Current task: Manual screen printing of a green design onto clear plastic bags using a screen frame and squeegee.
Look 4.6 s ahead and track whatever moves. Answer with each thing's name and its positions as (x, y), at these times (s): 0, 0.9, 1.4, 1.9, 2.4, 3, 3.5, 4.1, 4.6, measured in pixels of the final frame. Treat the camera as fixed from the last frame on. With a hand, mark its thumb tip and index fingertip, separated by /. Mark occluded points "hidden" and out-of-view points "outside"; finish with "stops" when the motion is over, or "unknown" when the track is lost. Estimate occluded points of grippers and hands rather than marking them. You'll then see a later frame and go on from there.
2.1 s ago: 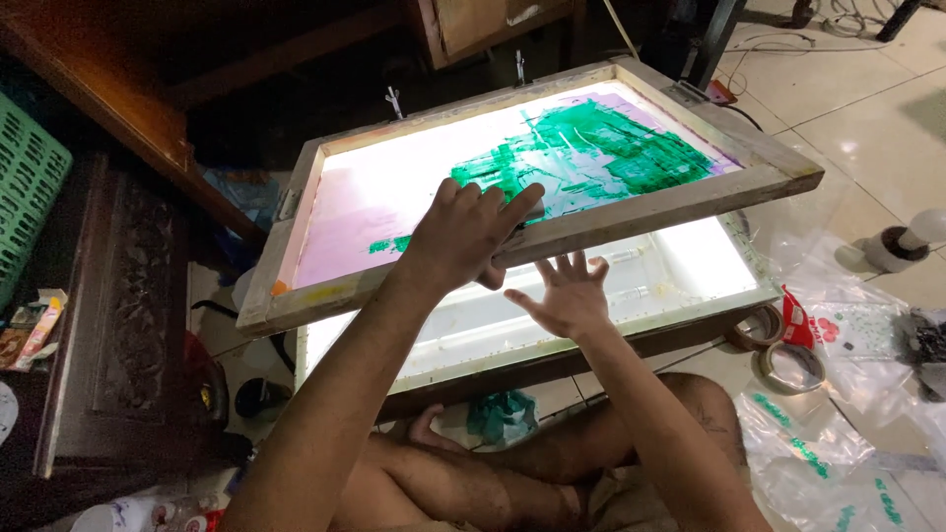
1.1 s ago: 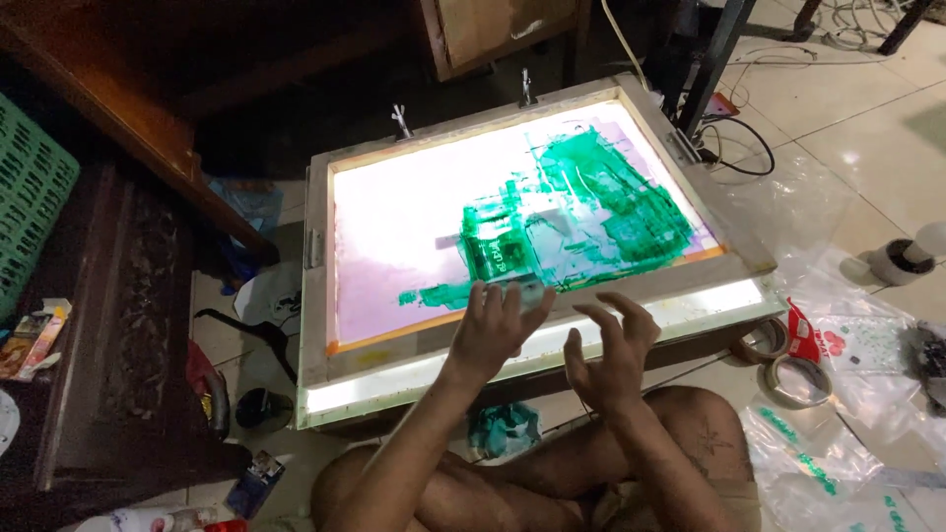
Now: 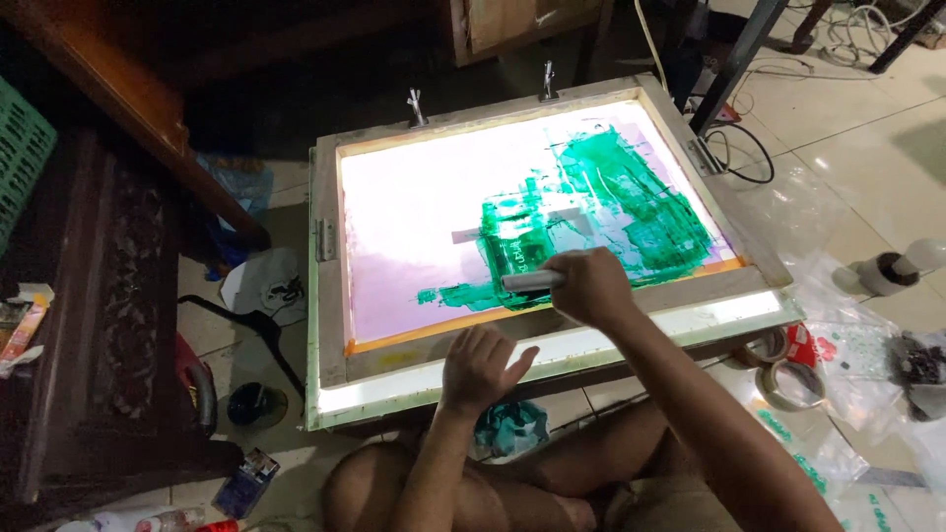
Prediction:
small gray squeegee: (535, 282) (505, 212) (519, 201) (505, 202) (504, 239) (522, 287) (537, 292) (523, 314) (531, 305)
left hand: (535, 344)/(509, 347) (547, 342)/(541, 324) (549, 345)/(541, 321) (546, 345)/(554, 320) (548, 344)/(548, 332) (548, 349)/(548, 332) (554, 355)/(550, 337) (538, 341)/(528, 325) (532, 334)/(543, 305)
right hand: (559, 279)/(544, 277) (538, 211)/(524, 198) (552, 200)/(533, 190) (538, 209)/(525, 194) (531, 226)/(535, 246) (548, 280)/(543, 283) (564, 292)/(548, 283) (558, 320)/(526, 304) (593, 345)/(593, 338)

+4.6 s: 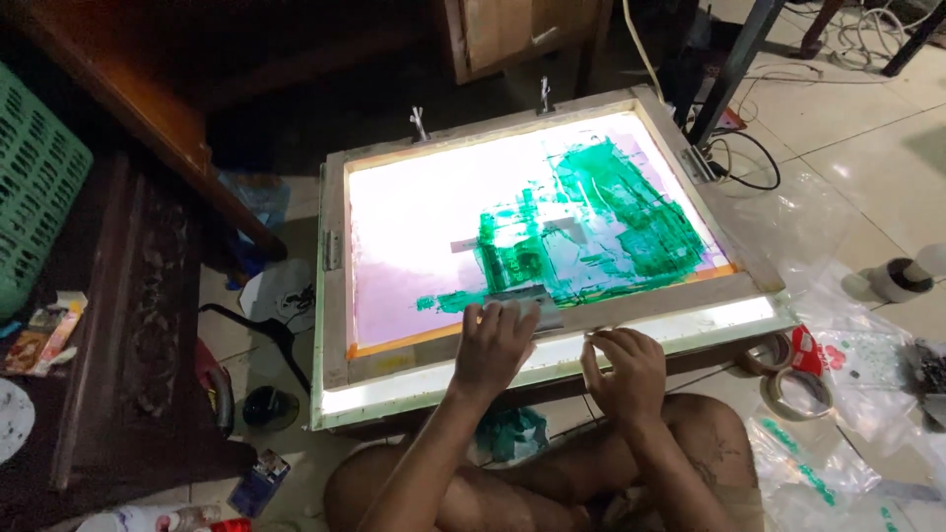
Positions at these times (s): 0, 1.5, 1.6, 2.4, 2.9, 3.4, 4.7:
wooden screen printing frame: (529, 226) (542, 230) (542, 229) (546, 226) (534, 228) (518, 227) (513, 214)
small gray squeegee: (525, 307) (537, 300) (536, 301) (545, 296) (538, 300) (537, 297) (531, 303)
clear plastic bag with green print: hidden hidden hidden (599, 326) (605, 325) (682, 375) outside
left hand: (527, 336)/(536, 308) (539, 322)/(557, 305) (535, 318)/(554, 299) (540, 314)/(566, 277) (533, 315)/(562, 286) (540, 326)/(550, 305) (537, 335)/(526, 301)
right hand: (587, 347)/(586, 341) (567, 326)/(588, 305) (573, 331)/(594, 304) (638, 310)/(665, 288) (651, 324)/(652, 325) (728, 383)/(714, 378) outside

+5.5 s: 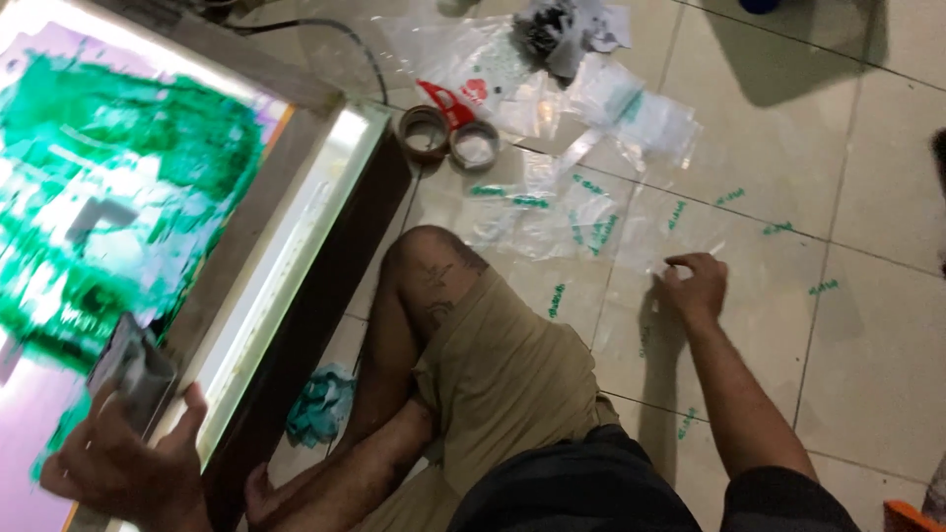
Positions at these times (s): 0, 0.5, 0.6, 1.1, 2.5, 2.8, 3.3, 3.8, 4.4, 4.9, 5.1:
small gray squeegee: (136, 372) (132, 370) (133, 371) (133, 370) (147, 435) stops
clear plastic bag with green print: (676, 293) (685, 295) (684, 291) (694, 277) outside (276, 506) outside outside outside outside outside
left hand: (187, 376)/(118, 400) (180, 380)/(119, 394) (178, 382)/(115, 393) (185, 378)/(125, 390) (204, 485)/(164, 501) (326, 459)/(322, 414) (270, 524)/(275, 505) outside outside outside outside
right hand: (671, 274)/(670, 267) (726, 307)/(734, 314) (722, 298)/(737, 304) (731, 270)/(745, 266) (274, 481)/(257, 454) (282, 455)/(253, 428) (336, 389)/(315, 352) (375, 441)/(354, 403) outside outside outside

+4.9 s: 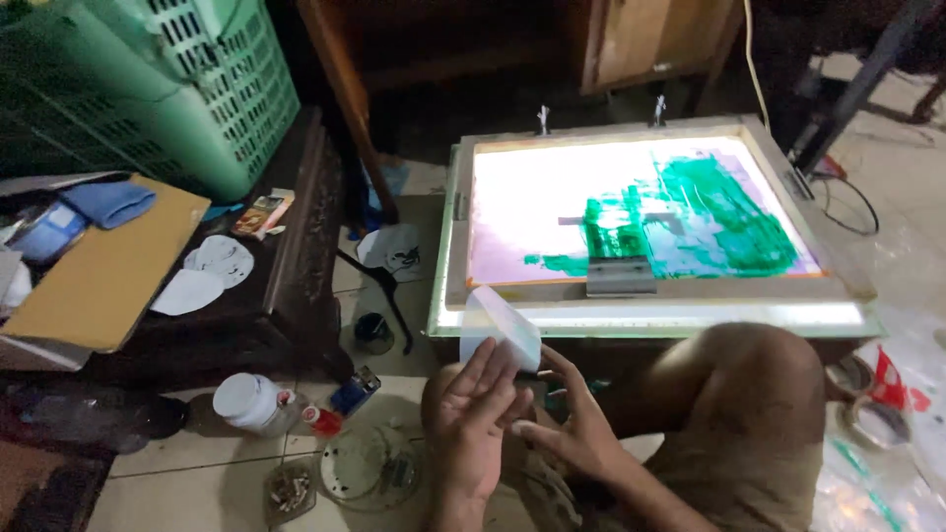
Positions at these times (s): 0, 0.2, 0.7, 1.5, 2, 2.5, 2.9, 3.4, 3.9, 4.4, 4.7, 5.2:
clear plastic bag with green print: (500, 334) (528, 366) (634, 400) (598, 303) (583, 300) (594, 328) (577, 338) (559, 349) (570, 339) (591, 352) (575, 346) (577, 354)
left hand: (504, 390)/(494, 345) (522, 390)/(522, 367) (609, 328)/(598, 320) (577, 311)/(579, 301) (593, 331)/(570, 286) (577, 333)/(547, 296) (579, 339)/(532, 293) (540, 342)/(485, 332) (494, 355)/(455, 346) (568, 341)/(581, 319) (559, 343)/(551, 323) (544, 386)/(566, 390)
right hand: (526, 432)/(544, 353) (549, 391)/(576, 337) (637, 380)/(613, 360) (609, 305)/(587, 287) (598, 311)/(574, 297) (611, 316)/(582, 308) (613, 346)/(590, 341) (601, 387)/(572, 355) (632, 347)/(626, 345) (618, 345)/(613, 337) stops

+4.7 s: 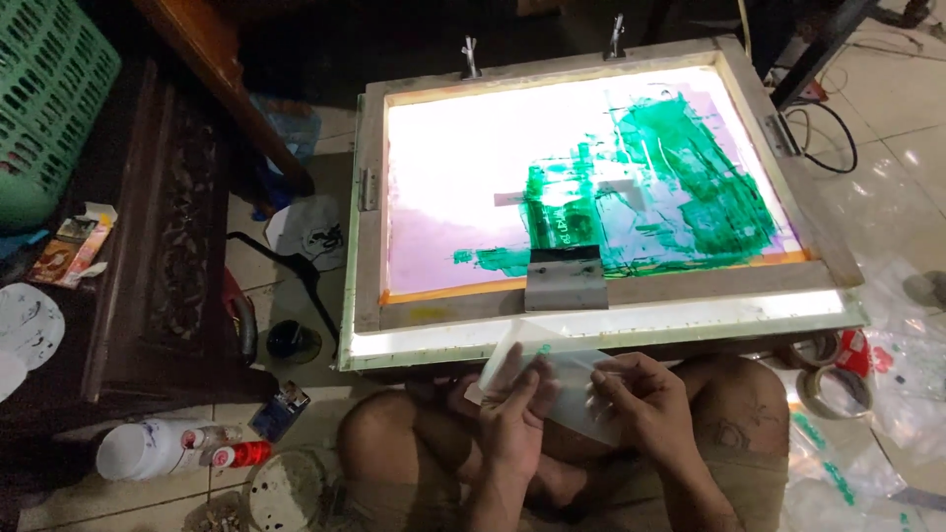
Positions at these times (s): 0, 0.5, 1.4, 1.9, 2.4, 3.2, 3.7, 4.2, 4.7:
clear plastic bag with green print: (547, 381) (550, 385) (548, 371) (568, 394) (566, 383) (590, 369) (565, 362) stops
left hand: (528, 379)/(518, 347) (515, 413)/(541, 414) (505, 372)/(495, 361) (527, 376)/(524, 364) (516, 374)/(506, 361) (533, 376)/(520, 363) (526, 373)/(506, 355) (432, 335)/(425, 309) (559, 319)/(566, 287)
right hand: (603, 380)/(599, 370) (606, 368)/(595, 361) (683, 353)/(632, 341) (655, 364)/(637, 387) (626, 395)/(625, 368) (654, 371)/(685, 362) (586, 382)/(585, 344) stops

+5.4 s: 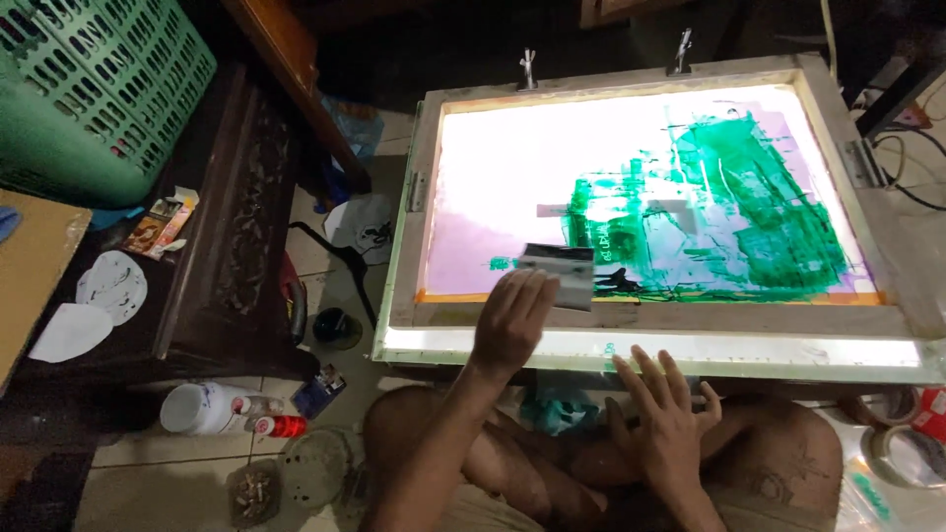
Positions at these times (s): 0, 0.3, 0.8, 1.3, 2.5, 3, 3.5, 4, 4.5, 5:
wooden screen printing frame: (639, 199) (639, 199) (639, 199) (644, 210) (675, 185) (685, 178) (688, 171) (679, 174) stops
small gray squeegee: (557, 276) (499, 289) (487, 297) (491, 297) (500, 252) (503, 240) (502, 230) stops
clear plastic bag with green print: (594, 375) (589, 373) (599, 375) (599, 375) (647, 373) (661, 349) (631, 277) (611, 277) stops
left hand: (546, 290)/(553, 274) (487, 309)/(501, 288) (478, 344)/(494, 301) (498, 337)/(506, 297) (490, 274)/(513, 248) (487, 262)/(513, 229) (486, 257)/(508, 219) stops
right hand: (609, 406)/(616, 360) (607, 406)/(616, 360) (625, 377)/(637, 344) (623, 333)/(627, 324) (650, 389)/(640, 357) (674, 309)/(688, 293) (651, 307)/(669, 276) (611, 318)/(615, 279) (644, 312)/(664, 277) (650, 309)/(684, 278)

